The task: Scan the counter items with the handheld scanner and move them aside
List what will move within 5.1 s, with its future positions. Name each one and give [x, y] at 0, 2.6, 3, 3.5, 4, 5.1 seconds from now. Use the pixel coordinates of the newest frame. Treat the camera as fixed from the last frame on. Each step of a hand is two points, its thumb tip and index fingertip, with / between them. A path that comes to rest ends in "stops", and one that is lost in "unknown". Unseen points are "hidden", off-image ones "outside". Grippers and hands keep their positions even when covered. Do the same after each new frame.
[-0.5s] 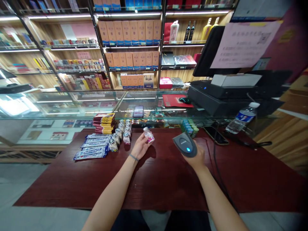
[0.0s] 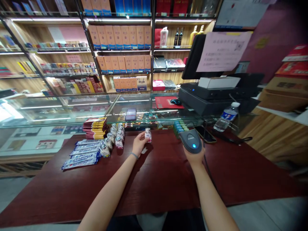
gray handheld barcode scanner: [192, 141] hidden [179, 146] [179, 146] [179, 145] [161, 156]
small pink-labeled bottle: [148, 135] [171, 126] stops
small pink-labeled bottle: [119, 146] [119, 146] [114, 143] [117, 142] [129, 137] [132, 138]
left hand: [150, 138]/[147, 132] [132, 140]/[130, 136] [120, 142]/[116, 136] [125, 146]/[119, 137] [131, 139]/[124, 131] [131, 138]/[131, 132]

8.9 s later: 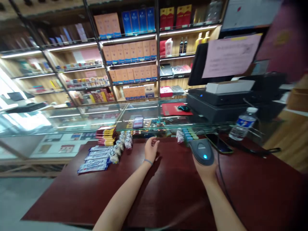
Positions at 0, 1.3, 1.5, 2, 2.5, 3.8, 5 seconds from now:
gray handheld barcode scanner: [203, 151] [182, 157] [184, 156] [180, 157] [165, 168] [178, 158] hidden
small pink-labeled bottle: [128, 143] [129, 144] [133, 145] [136, 145] [138, 147] [137, 146] [180, 144]
left hand: [158, 141]/[156, 138] [133, 147]/[128, 141] [133, 146]/[125, 140] [133, 145]/[136, 141] [135, 147]/[137, 143] [137, 148]/[138, 143] [182, 147]/[180, 139]
right hand: [191, 153]/[199, 152] [177, 161]/[182, 160] [178, 159]/[183, 156] [177, 161]/[179, 153] [170, 168]/[165, 157] [177, 161]/[179, 153] unknown

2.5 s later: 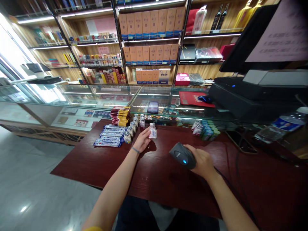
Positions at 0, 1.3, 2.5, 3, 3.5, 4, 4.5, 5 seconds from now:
gray handheld barcode scanner: [182, 156] [198, 149] hidden hidden hidden [234, 147] [200, 147] [196, 147]
small pink-labeled bottle: [153, 131] [152, 130] [199, 135] stops
left hand: [151, 131]/[152, 127] [153, 132]/[153, 127] [201, 139]/[200, 131] [202, 140]/[201, 132] [203, 139]/[200, 132] [179, 130]/[173, 123] [146, 127]/[140, 122] [148, 126]/[141, 117]
right hand: [188, 157]/[184, 146] [195, 152]/[200, 144] unknown

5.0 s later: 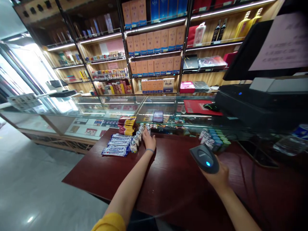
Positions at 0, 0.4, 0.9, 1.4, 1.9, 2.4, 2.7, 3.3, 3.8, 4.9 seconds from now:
gray handheld barcode scanner: [205, 158] [204, 158] [203, 159] [188, 166] [189, 167] [189, 164] [191, 164] [203, 159] [240, 158] [257, 162]
small pink-labeled bottle: [148, 132] [150, 131] [160, 138] [159, 138] [159, 138] [155, 138] [154, 139] [159, 138] [186, 142] [215, 151]
left hand: [154, 136]/[147, 126] [152, 135]/[148, 128] [158, 138]/[155, 131] [157, 138]/[158, 134] [157, 137]/[157, 134] [153, 136]/[155, 136] [154, 136]/[156, 136] [161, 141]/[160, 136] [187, 147]/[183, 140] [213, 156]/[210, 151]
right hand: [201, 161]/[205, 157] [200, 161]/[205, 158] [201, 162]/[205, 153] [195, 171]/[190, 153] [195, 172]/[190, 161] [195, 169]/[191, 159] [197, 168]/[193, 158] [203, 163]/[206, 154] [228, 158]/[243, 156] [239, 160]/[262, 160]

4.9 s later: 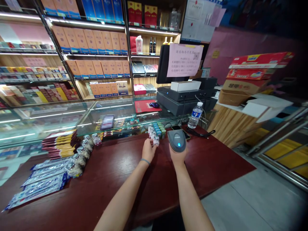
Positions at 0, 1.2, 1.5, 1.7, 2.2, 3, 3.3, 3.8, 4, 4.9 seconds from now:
gray handheld barcode scanner: [177, 140] [163, 142] [152, 148] [148, 151] [148, 153] [149, 150] [148, 150] [141, 158] [137, 163] [138, 161]
small pink-labeled bottle: [97, 140] [97, 140] [97, 140] [97, 140] [98, 138] [102, 138] [108, 142] [108, 147] stops
left hand: [157, 145]/[155, 142] [111, 146]/[104, 142] [103, 145]/[94, 141] [104, 142]/[92, 138] [107, 140]/[95, 136] [105, 140]/[98, 136] [106, 143]/[101, 138] [105, 146]/[108, 141] stops
right hand: [169, 143]/[179, 137] [156, 145]/[163, 143] [147, 152]/[152, 146] [146, 155]/[148, 147] [147, 155]/[147, 149] [146, 154]/[149, 148] [147, 153]/[149, 146] [145, 161]/[140, 149] [144, 164]/[136, 152] [144, 163]/[139, 154]

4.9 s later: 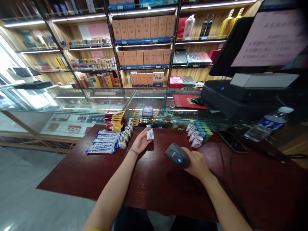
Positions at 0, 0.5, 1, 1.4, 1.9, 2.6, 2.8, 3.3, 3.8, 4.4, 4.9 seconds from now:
gray handheld barcode scanner: [177, 155] [198, 149] [229, 145] [251, 160] [259, 166] [254, 167] [245, 165] [200, 151] [178, 145] [177, 151] [181, 152]
small pink-labeled bottle: [150, 133] [155, 134] [175, 138] [198, 145] [202, 149] stops
small yellow-labeled bottle: [122, 143] [122, 143] [122, 143] [122, 143] [122, 143] [122, 143] [122, 143] [122, 143] [120, 140] [122, 141] [145, 134]
left hand: [147, 132]/[149, 128] [155, 135]/[152, 132] [178, 141]/[170, 136] [203, 153]/[195, 146] [203, 152]/[199, 147] [204, 156]/[196, 143] [196, 155]/[190, 142] [144, 138]/[138, 133] [128, 141]/[115, 134] [127, 143]/[118, 137] [142, 131]/[144, 127]
right hand: [184, 160]/[180, 149] [195, 152]/[199, 145] [219, 150]/[229, 146] [240, 163]/[249, 161] [248, 169]/[259, 167] [243, 168]/[257, 163] [236, 166]/[248, 164] [196, 155]/[202, 151] [176, 149]/[181, 146] [175, 155]/[179, 151] [179, 155]/[182, 147]

